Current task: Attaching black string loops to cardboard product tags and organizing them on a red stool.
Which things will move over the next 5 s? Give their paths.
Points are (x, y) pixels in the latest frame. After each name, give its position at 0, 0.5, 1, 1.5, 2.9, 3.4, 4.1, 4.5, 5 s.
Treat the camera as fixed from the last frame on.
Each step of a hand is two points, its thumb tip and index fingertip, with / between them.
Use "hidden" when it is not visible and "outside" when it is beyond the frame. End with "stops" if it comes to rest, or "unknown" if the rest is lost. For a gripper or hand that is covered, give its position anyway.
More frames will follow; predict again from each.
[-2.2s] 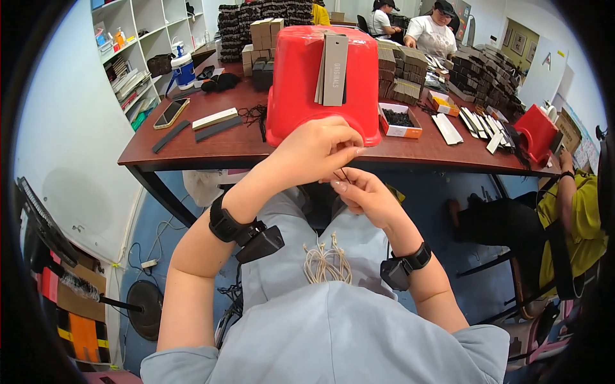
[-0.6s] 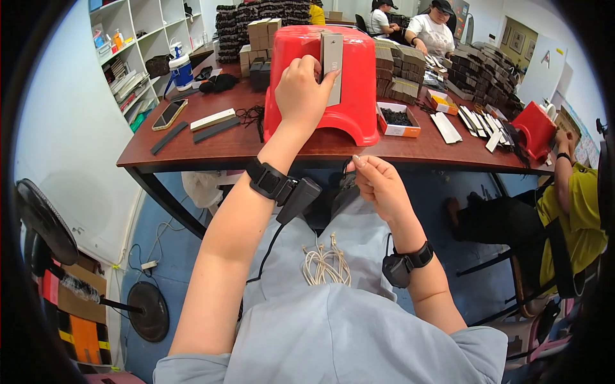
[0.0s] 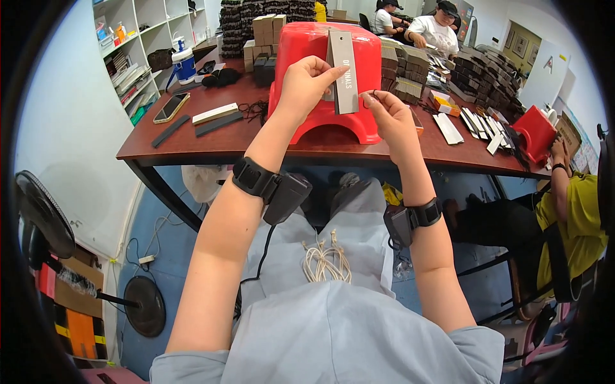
grey cardboard product tag: (345, 73) (347, 75) (344, 74) (340, 71) (340, 61) (347, 94) (336, 139) (337, 174) (333, 192)
black string loop: (366, 93) (368, 106) (357, 106) (351, 39) (352, 49) (351, 60) (376, 91) (379, 126) (400, 144)
left hand: (345, 70)/(336, 75) (348, 83)/(352, 91) (336, 55)/(358, 65) (333, 53)/(349, 68) (329, 75)/(328, 62) (337, 109)/(339, 99) (331, 145)/(339, 141) (333, 176)/(344, 173) (325, 201)/(332, 197)
right hand: (370, 94)/(362, 96) (367, 102)/(365, 112) (357, 103)/(357, 115) (362, 33)/(354, 37) (369, 66)/(357, 71) (357, 50)/(344, 56) (413, 56)/(405, 55) (378, 139)/(371, 92) (442, 121)/(444, 117)

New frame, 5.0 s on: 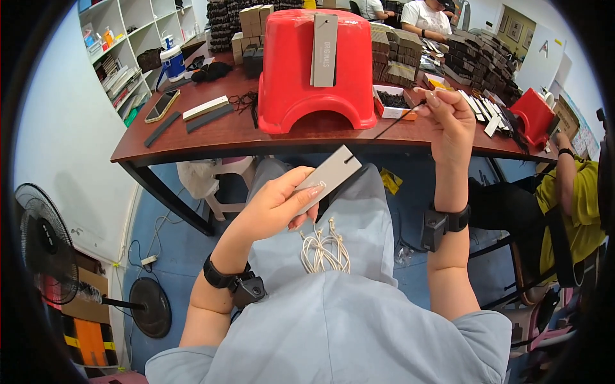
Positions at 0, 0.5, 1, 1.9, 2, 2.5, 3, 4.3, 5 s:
grey cardboard product tag: (324, 179) (327, 196) (416, 115) (440, 108) (438, 106) (433, 100) (435, 101) (444, 113) (444, 113)
black string loop: (392, 126) (384, 152) hidden hidden hidden hidden hidden hidden hidden
black string loop: hidden hidden hidden hidden hidden (247, 89) (204, 43) hidden (339, 136)
left hand: (317, 189)/(325, 184) (329, 194)/(335, 201) (367, 142)/(370, 141) (240, 99)/(236, 96) (247, 92)/(245, 85) (242, 77)/(243, 79) (204, 13)/(203, 17) (339, 65)/(338, 69) (338, 100)/(336, 105)
right hand: (435, 101)/(436, 96) (425, 140)/(426, 138) (418, 131)/(411, 139) (443, 111)/(453, 110) (438, 108)/(447, 107) (431, 97)/(438, 97) (424, 95)/(428, 95) (437, 72)/(433, 66) (352, 123)/(344, 124)

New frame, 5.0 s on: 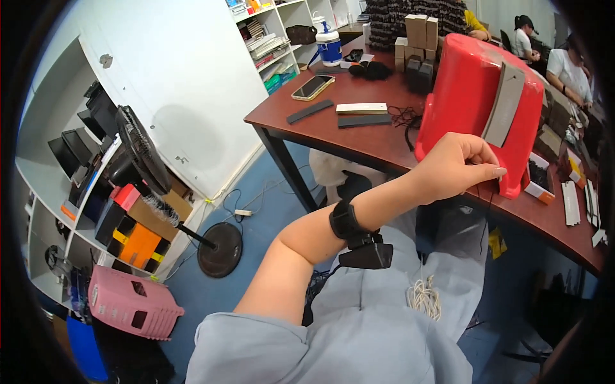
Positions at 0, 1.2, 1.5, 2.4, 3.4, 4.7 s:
black string loop: (488, 206) (501, 244) (492, 251) (480, 253) hidden (512, 199)
left hand: (502, 170)/(497, 172) (384, 229)/(395, 220) unknown
right hand: (498, 188)/(491, 185) (520, 239)/(508, 241) (507, 247)/(498, 250) (491, 250)/(483, 250) unknown

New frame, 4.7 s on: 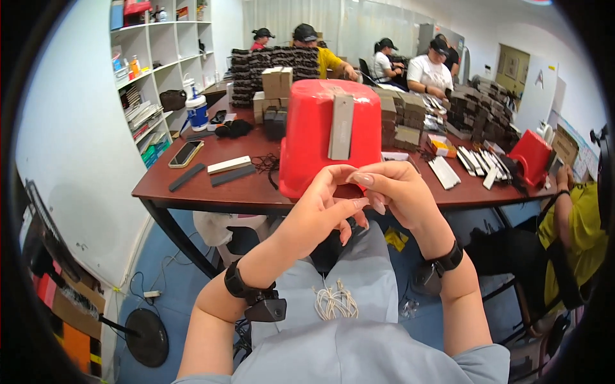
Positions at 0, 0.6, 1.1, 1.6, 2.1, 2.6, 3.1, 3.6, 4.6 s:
black string loop: (361, 190) (359, 204) (355, 212) (362, 222) (361, 223) (354, 220) (347, 228) (358, 244) (344, 254)
left hand: (359, 196)/(356, 175) (333, 225)/(335, 224) (351, 219)/(357, 214) (348, 223)/(355, 223) (353, 232)/(358, 223) (350, 229)/(355, 219) (345, 229)/(351, 224) (350, 247)/(358, 243) (339, 251)/(347, 247)
right hand: (364, 175)/(352, 179) (383, 172)/(373, 175) (340, 251)/(334, 245) (384, 211)/(373, 205) (373, 223)/(358, 207) (369, 228)/(357, 209) (364, 238)/(356, 217) (374, 230)/(363, 233) (348, 254)/(341, 260)

